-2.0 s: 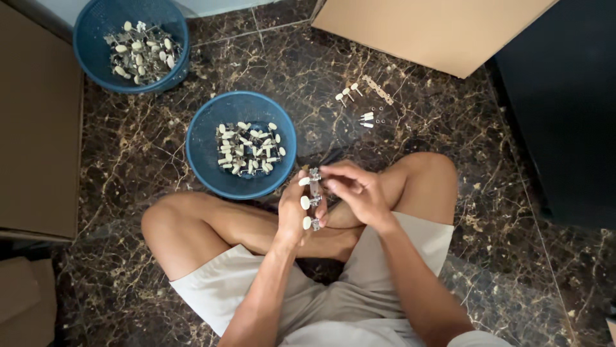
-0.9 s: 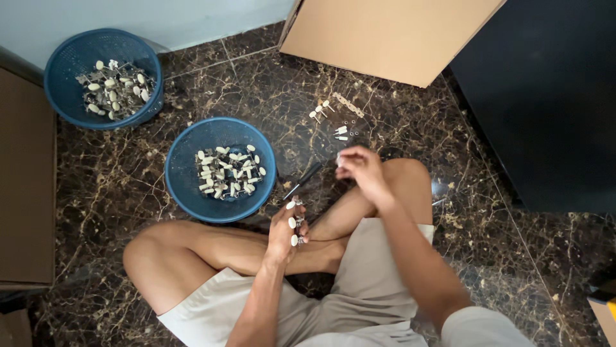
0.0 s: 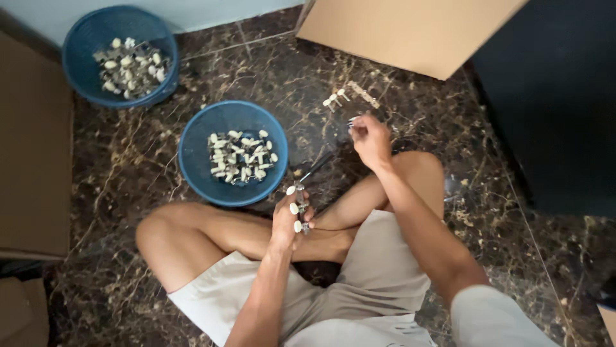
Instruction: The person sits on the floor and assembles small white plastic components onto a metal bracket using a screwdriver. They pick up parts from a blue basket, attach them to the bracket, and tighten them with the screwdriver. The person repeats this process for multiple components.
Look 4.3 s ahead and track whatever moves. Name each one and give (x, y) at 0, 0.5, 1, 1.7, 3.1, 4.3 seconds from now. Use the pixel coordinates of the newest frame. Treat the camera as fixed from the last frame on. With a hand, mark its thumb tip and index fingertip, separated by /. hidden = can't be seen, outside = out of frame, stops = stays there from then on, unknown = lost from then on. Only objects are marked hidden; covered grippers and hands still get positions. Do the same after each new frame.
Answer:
metal guitar tuner bracket with three white knobs: (300, 208) (300, 211) (281, 197) (287, 202) (303, 222) (309, 209)
black-handled screwdriver: (317, 165) (317, 165) (313, 171) (372, 143) (420, 223) (402, 209)
left hand: (300, 192)/(308, 196) (295, 176)/(313, 191) (266, 194)/(283, 192) (282, 217)/(280, 194) (296, 235)/(293, 220) (305, 221)/(300, 213)
right hand: (351, 132)/(353, 126) (317, 208)/(314, 200) (326, 170)/(320, 158) (391, 138)/(394, 111) (487, 226)/(507, 215) (465, 205)/(465, 192)

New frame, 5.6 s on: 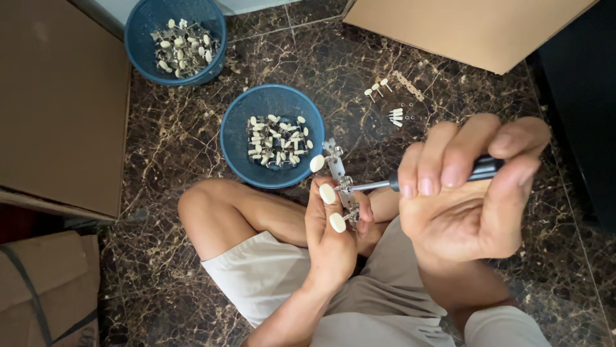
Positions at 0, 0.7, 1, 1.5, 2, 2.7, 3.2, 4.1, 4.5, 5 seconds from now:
metal guitar tuner bracket with three white knobs: (340, 185) (331, 184) stops
black-handled screwdriver: (424, 179) (407, 190) (409, 185) (409, 184) (411, 180) (411, 185) (404, 186) stops
left hand: (330, 189)/(341, 195) (319, 188)/(331, 197) (316, 190)/(329, 197) stops
right hand: (525, 163)/(489, 157) (461, 197)/(478, 175) (452, 193)/(484, 169) (457, 196)/(488, 170) (480, 188)/(501, 159) (472, 194)/(499, 169) (474, 196)/(495, 173) (470, 199)/(488, 172) (473, 193)/(484, 171) (473, 194)/(483, 170)

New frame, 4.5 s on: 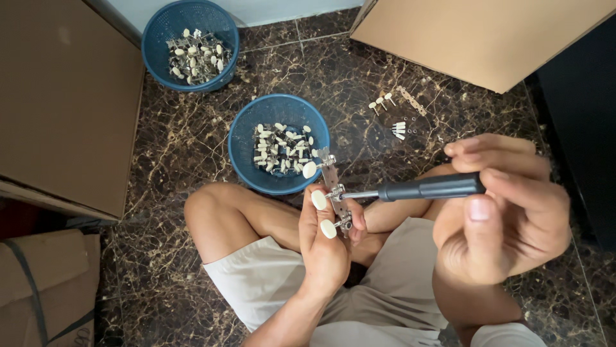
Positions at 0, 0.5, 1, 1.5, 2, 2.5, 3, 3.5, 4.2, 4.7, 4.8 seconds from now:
black-handled screwdriver: (412, 190) (412, 189) (412, 187) (411, 188) (407, 186) (407, 183) (407, 186) (404, 181) stops
right hand: (478, 200)/(489, 180) (478, 201)/(488, 178) (474, 197)/(488, 180) (481, 203)/(488, 181) (469, 199)/(481, 179) (474, 194)/(483, 175) (467, 195)/(484, 177) (461, 188)/(475, 173) (459, 192)/(478, 172) (464, 193)/(476, 173) (464, 187)/(476, 171)

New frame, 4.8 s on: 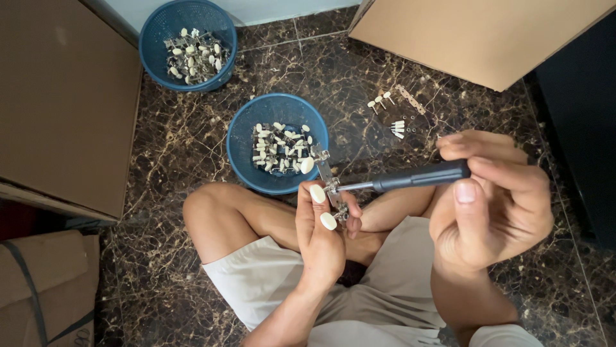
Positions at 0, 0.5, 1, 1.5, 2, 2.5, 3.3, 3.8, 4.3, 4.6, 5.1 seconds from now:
right hand: (462, 186)/(474, 169) (458, 186)/(468, 170) (464, 194)/(474, 174) (463, 193)/(480, 172) (455, 187)/(476, 169) (459, 194)/(465, 173) (454, 190)/(469, 169) (450, 190)/(466, 171) (455, 186)/(469, 170) (454, 189)/(468, 170) (449, 185)/(469, 165)

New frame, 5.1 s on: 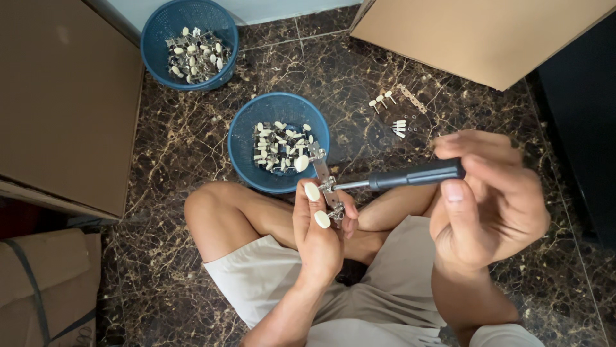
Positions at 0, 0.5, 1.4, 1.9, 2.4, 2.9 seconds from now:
black-handled screwdriver: (399, 177) (400, 179) (396, 178) (403, 143) (359, 169) (362, 165)
left hand: (315, 189)/(324, 202) (317, 189)/(325, 201) (317, 189)/(325, 201) (313, 190)/(326, 196) (322, 194)/(330, 198) (323, 202)/(325, 186)
right hand: (451, 185)/(471, 165) (455, 188)/(469, 169) (442, 186)/(458, 160) (426, 118)/(440, 106) (356, 148)/(363, 146) (345, 202)/(355, 195)

